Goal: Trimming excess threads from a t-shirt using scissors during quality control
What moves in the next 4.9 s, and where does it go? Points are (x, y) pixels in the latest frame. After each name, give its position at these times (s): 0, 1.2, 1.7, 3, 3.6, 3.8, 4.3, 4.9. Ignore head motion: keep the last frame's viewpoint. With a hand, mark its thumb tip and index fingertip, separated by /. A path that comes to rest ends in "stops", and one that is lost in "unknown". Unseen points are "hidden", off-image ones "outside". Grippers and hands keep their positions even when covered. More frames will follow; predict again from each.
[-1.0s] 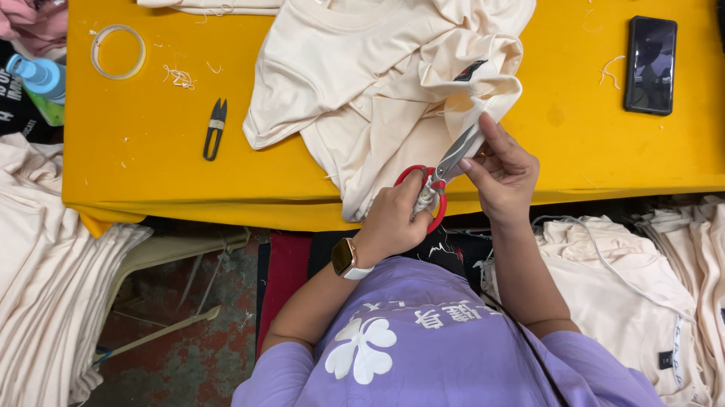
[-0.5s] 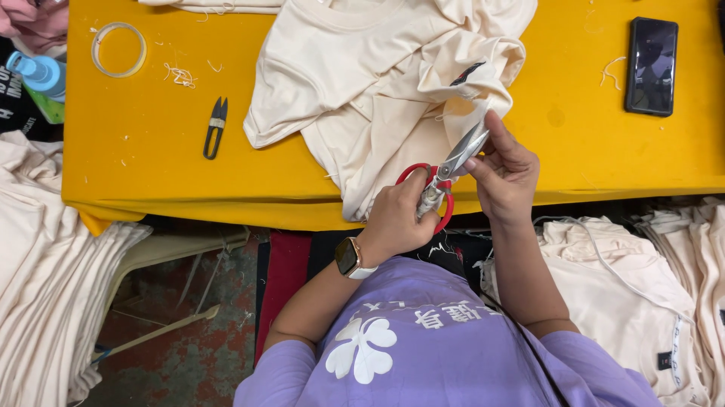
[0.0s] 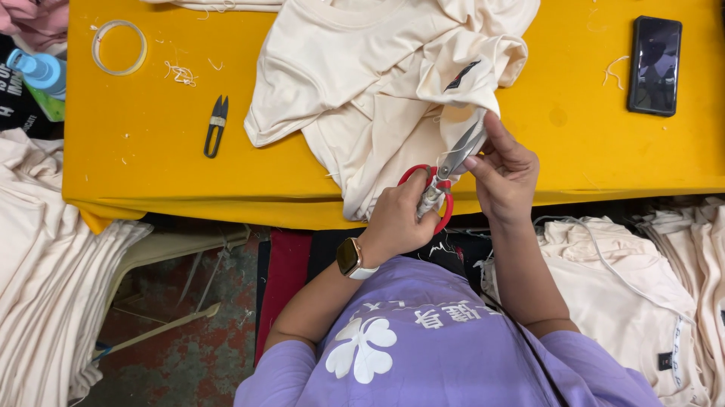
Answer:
red-handled scissors: (441, 176) (413, 119) (429, 64) (414, 167) (408, 182) (416, 189) (426, 182) (430, 179)
left hand: (432, 212)/(430, 191) (431, 149)/(427, 118) (442, 88)/(440, 68) (433, 189)/(418, 166) (419, 210)/(407, 189) (412, 220)/(405, 202) (416, 215)/(413, 197) (421, 216)/(420, 196)
right hand: (464, 162)/(492, 119) (458, 170)/(482, 117) (460, 188)/(466, 138) (456, 165)/(475, 130) (448, 160)/(460, 129) (450, 162)/(470, 128) (449, 166)/(475, 132) (448, 165)/(476, 131)

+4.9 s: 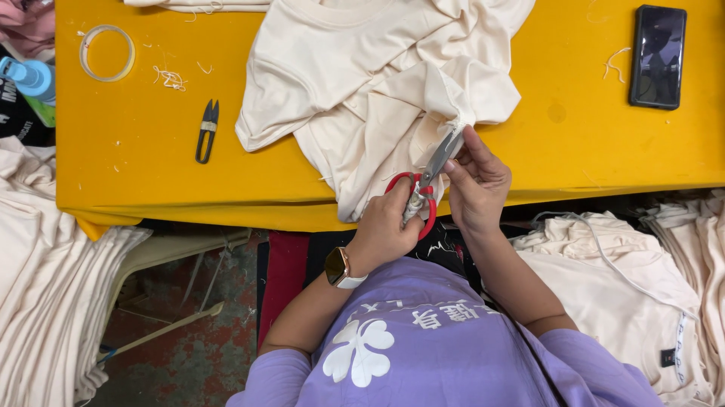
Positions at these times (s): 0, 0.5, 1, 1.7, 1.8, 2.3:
red-handled scissors: (425, 181) (420, 182) (428, 177) (379, 140) (379, 126) (239, 96)
left hand: (416, 219)/(414, 198) (416, 219)/(411, 197) (419, 215)/(419, 192) (410, 172)/(401, 140) (422, 155)/(405, 125) (259, 120)/(238, 103)
right hand: (443, 166)/(471, 131) (444, 167)/(472, 132) (441, 169)/(466, 137) (438, 170)/(460, 140) (436, 170)/(458, 141) (543, 141)/(557, 122)

